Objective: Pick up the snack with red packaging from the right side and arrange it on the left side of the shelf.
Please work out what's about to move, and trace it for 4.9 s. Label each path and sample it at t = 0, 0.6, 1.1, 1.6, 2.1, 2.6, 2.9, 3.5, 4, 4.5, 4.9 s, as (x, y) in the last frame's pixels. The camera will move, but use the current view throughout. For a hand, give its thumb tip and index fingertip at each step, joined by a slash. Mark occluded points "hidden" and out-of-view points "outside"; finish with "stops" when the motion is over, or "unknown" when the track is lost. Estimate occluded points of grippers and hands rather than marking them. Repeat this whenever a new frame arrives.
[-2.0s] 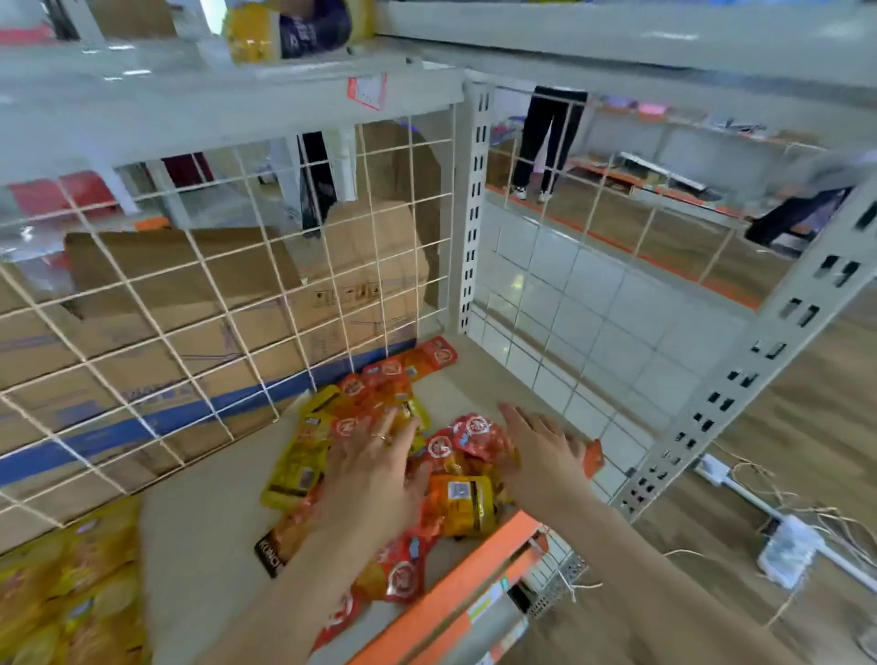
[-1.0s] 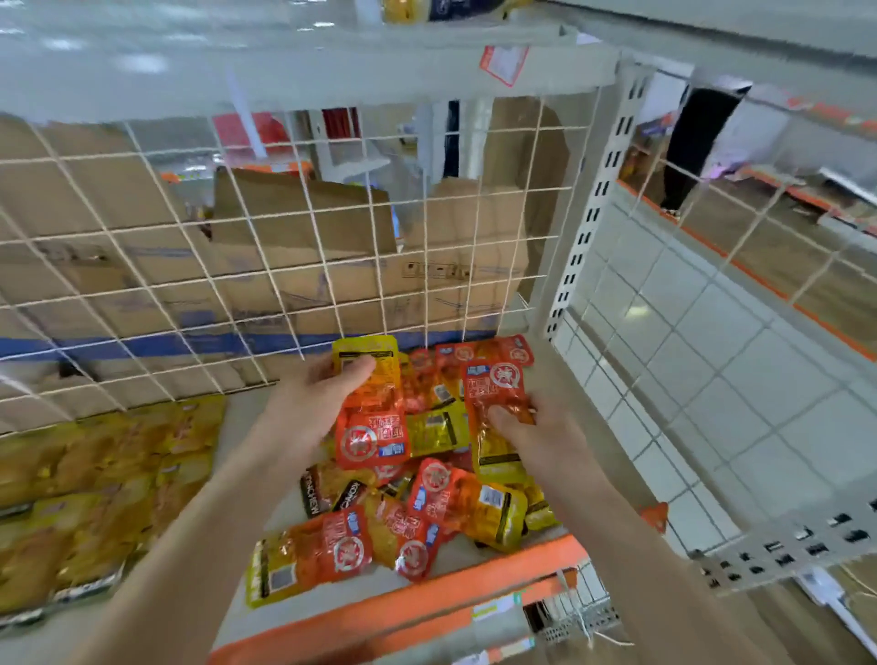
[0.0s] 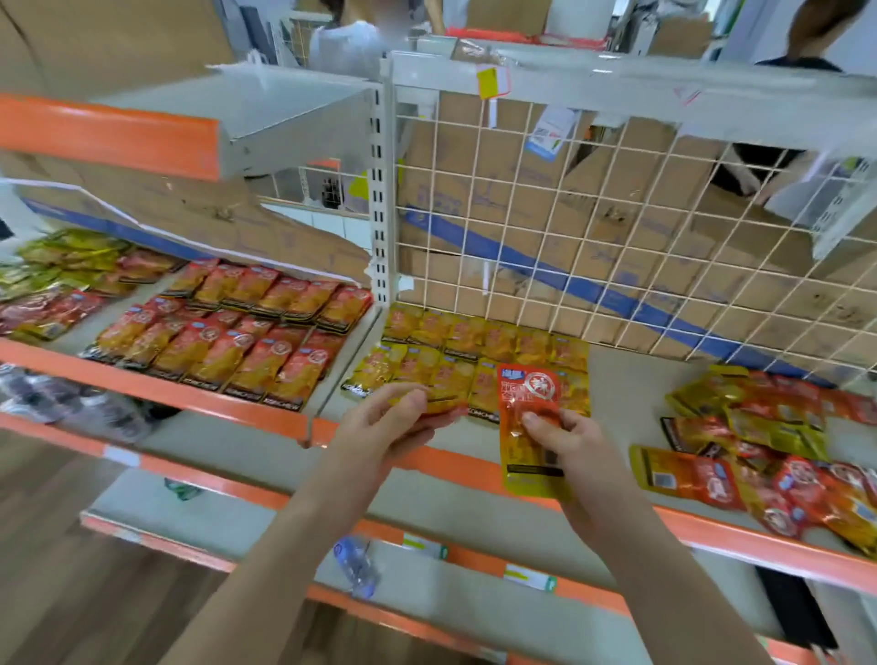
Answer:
red Konchew snack packet: (436, 407) (428, 421) (386, 416) (252, 397) (124, 376) (176, 358) (220, 342) (275, 350) (274, 352) (279, 354) (281, 344)
red Konchew snack packet: (530, 429) (543, 436) (498, 415) (340, 386) (209, 369) (239, 360) (275, 348) (313, 358) (305, 358) (300, 354) (300, 347)
left hand: (430, 397)/(438, 403) (415, 414)/(416, 372) (375, 408)/(369, 385) (233, 391)/(231, 370) (113, 363)/(102, 344) (167, 344)/(155, 330) (209, 328)/(198, 303) (263, 331)/(269, 320) (262, 338)/(271, 327) (265, 346)/(277, 328) (266, 354)/(279, 341)
right hand: (517, 419)/(508, 411) (529, 418)/(499, 412) (522, 368)/(449, 386) (335, 380)/(319, 375) (217, 368)/(210, 363) (254, 356)/(244, 349) (288, 342)/(279, 338) (322, 348)/(328, 337) (304, 347)/(326, 339) (286, 355)/(309, 330) (284, 354)/(308, 330)

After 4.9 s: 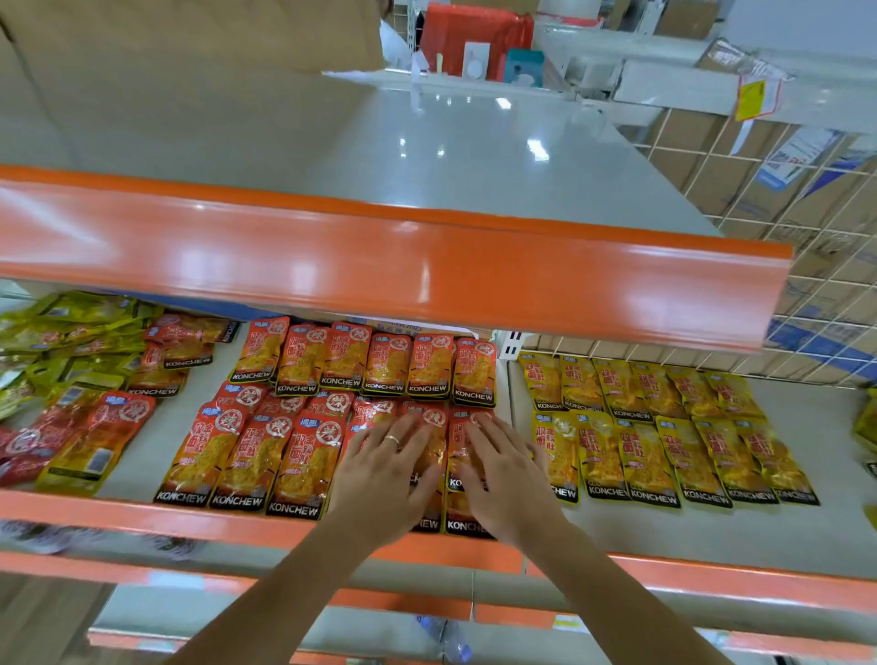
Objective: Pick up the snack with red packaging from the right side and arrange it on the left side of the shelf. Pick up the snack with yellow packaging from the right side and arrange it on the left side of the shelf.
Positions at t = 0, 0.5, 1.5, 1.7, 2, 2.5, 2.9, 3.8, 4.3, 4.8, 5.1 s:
yellow Konchew snack packet: hidden hidden hidden hidden hidden hidden hidden (46, 365) (46, 365) (29, 363) (1, 351)
left hand: (437, 462)/(425, 431) (442, 465)/(429, 436) (294, 402)/(285, 350) (181, 418)/(188, 359) outside/(0, 426) outside outside outside outside outside outside
right hand: (460, 458)/(466, 415) (461, 468)/(466, 425) (335, 393)/(350, 319) (216, 397)/(251, 314) (11, 460)/(65, 372) outside outside (23, 389)/(42, 350) unknown

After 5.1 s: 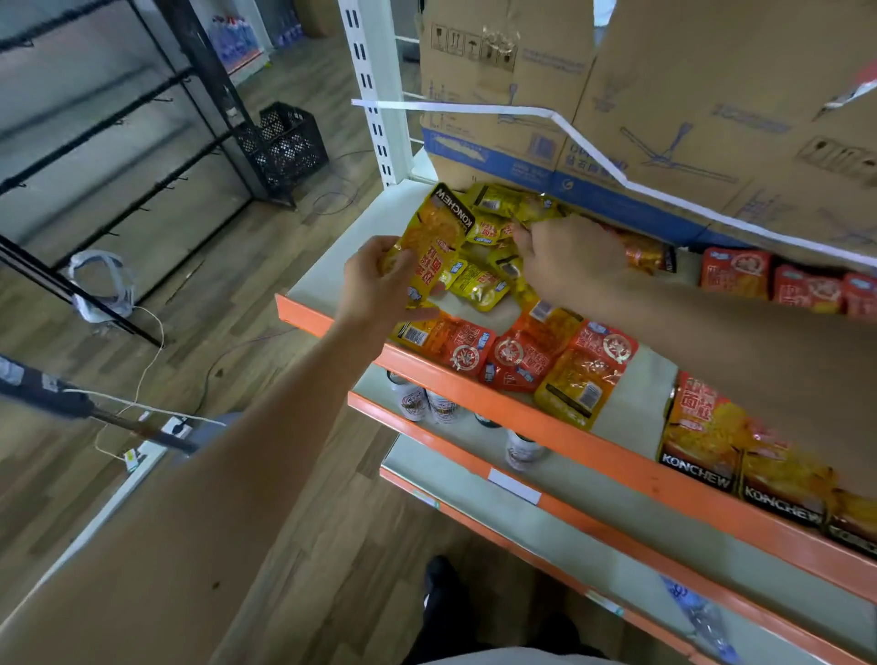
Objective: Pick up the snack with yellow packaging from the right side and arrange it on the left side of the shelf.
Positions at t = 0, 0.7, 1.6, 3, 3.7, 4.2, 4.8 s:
yellow Konchew snack packet: (432, 240) (522, 329) (787, 555) hidden hidden outside outside
yellow Konchew snack packet: (518, 251) (672, 306) outside hidden hidden outside outside
left hand: (411, 256)/(415, 256) (538, 363)/(486, 335) outside unknown
right hand: (520, 227)/(546, 263) (679, 307)/(683, 308) outside unknown

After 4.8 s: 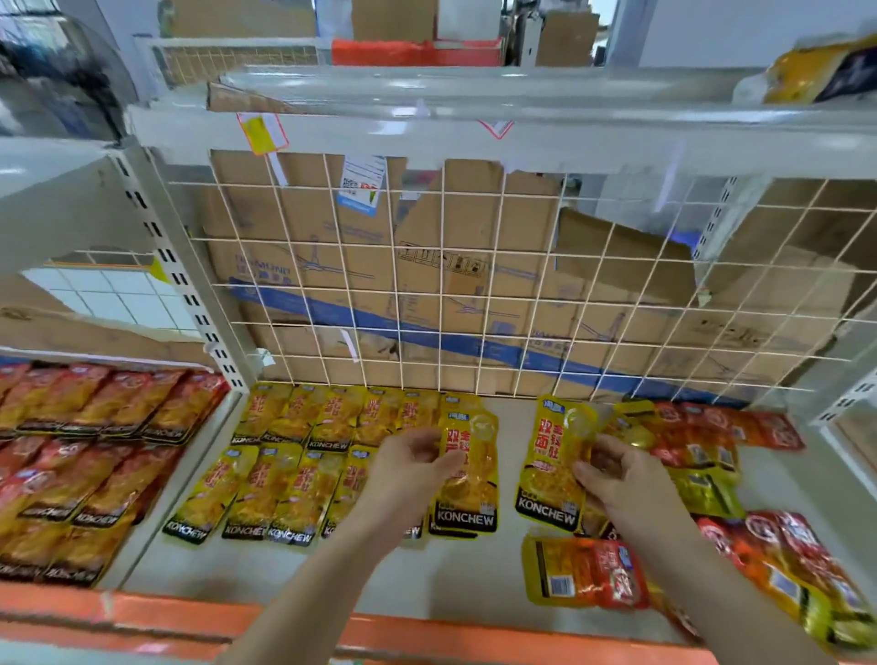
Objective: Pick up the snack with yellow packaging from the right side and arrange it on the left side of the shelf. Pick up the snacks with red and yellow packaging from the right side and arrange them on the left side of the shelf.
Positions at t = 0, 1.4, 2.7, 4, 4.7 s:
yellow Konchew snack packet: (467, 470) (492, 437) (453, 428) stops
yellow Konchew snack packet: (556, 463) (530, 435) (515, 428) stops
red and yellow snack packet: (707, 433) (707, 433) (707, 433) (707, 433) (723, 444)
red and yellow snack packet: (761, 429) (761, 429) (761, 429) (761, 429) (773, 447)
left hand: (461, 456)/(460, 444) (497, 445)/(494, 425) (607, 440)/(604, 400) (769, 448)/(750, 408) (752, 457)/(722, 425)
right hand: (573, 467)/(569, 447) (550, 431)/(544, 426) (664, 454)/(680, 412) (807, 438)/(809, 401) (785, 456)/(778, 432)

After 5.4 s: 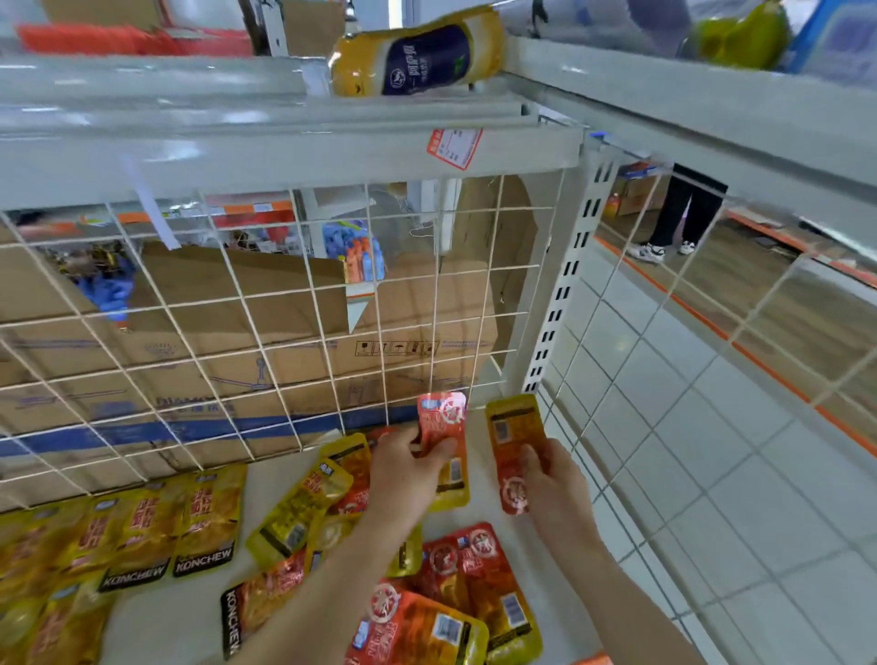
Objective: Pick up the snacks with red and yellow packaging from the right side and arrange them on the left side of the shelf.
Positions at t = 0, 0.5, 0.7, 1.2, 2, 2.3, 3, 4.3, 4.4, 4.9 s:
red and yellow snack packet: (444, 450) (275, 418) (73, 487) hidden hidden hidden hidden hidden hidden hidden
red and yellow snack packet: (517, 452) (388, 409) (213, 443) hidden hidden hidden hidden hidden hidden hidden
left hand: (456, 442)/(453, 443) (261, 400)/(277, 400) outside/(23, 464) unknown
right hand: (527, 445)/(514, 451) (386, 412)/(374, 402) (201, 458)/(189, 447) unknown

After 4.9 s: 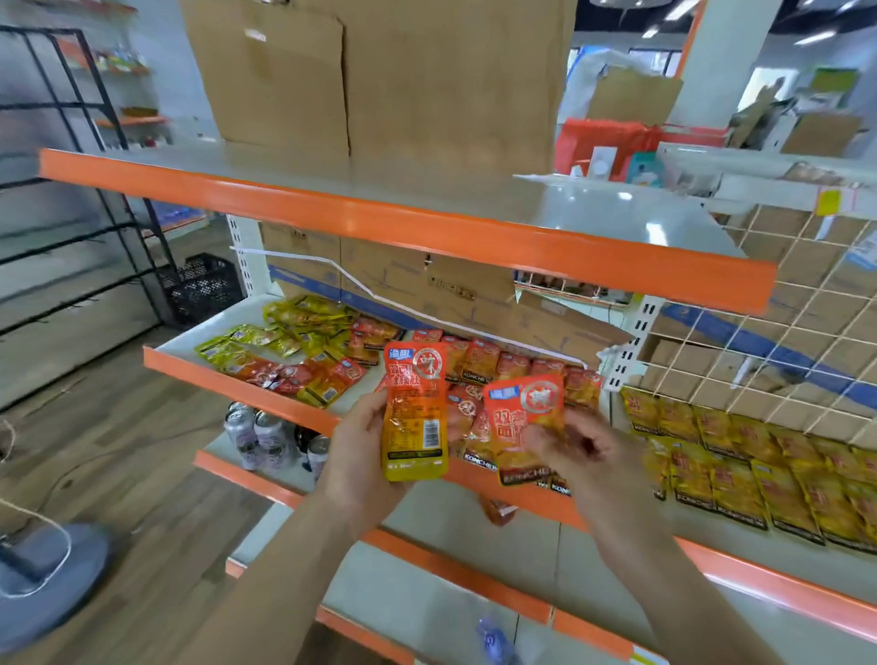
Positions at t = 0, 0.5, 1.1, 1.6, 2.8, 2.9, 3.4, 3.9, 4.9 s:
red and yellow snack packet: (415, 411) (357, 412) (384, 412) (385, 433) (287, 363) (273, 354) (298, 344) (325, 372) (386, 346)
red and yellow snack packet: (526, 428) (443, 420) (473, 445) (481, 458) (370, 369) (354, 357) (364, 335) (399, 339) (415, 342)
left hand: (391, 388)/(444, 394) (371, 399)/(368, 393) (380, 431)/(358, 409) (373, 453)/(384, 422) (283, 375)/(277, 361) (271, 368)/(264, 355) (293, 354)/(300, 335) (317, 379)/(318, 363) (376, 346)/(382, 341)
right hand: (516, 429)/(521, 420) (439, 412)/(445, 407) (483, 440)/(470, 440) (494, 463)/(493, 442) (386, 374)/(374, 370) (372, 362)/(358, 361) (374, 335)/(386, 320) (411, 336)/(421, 316) (432, 346)/(417, 331)

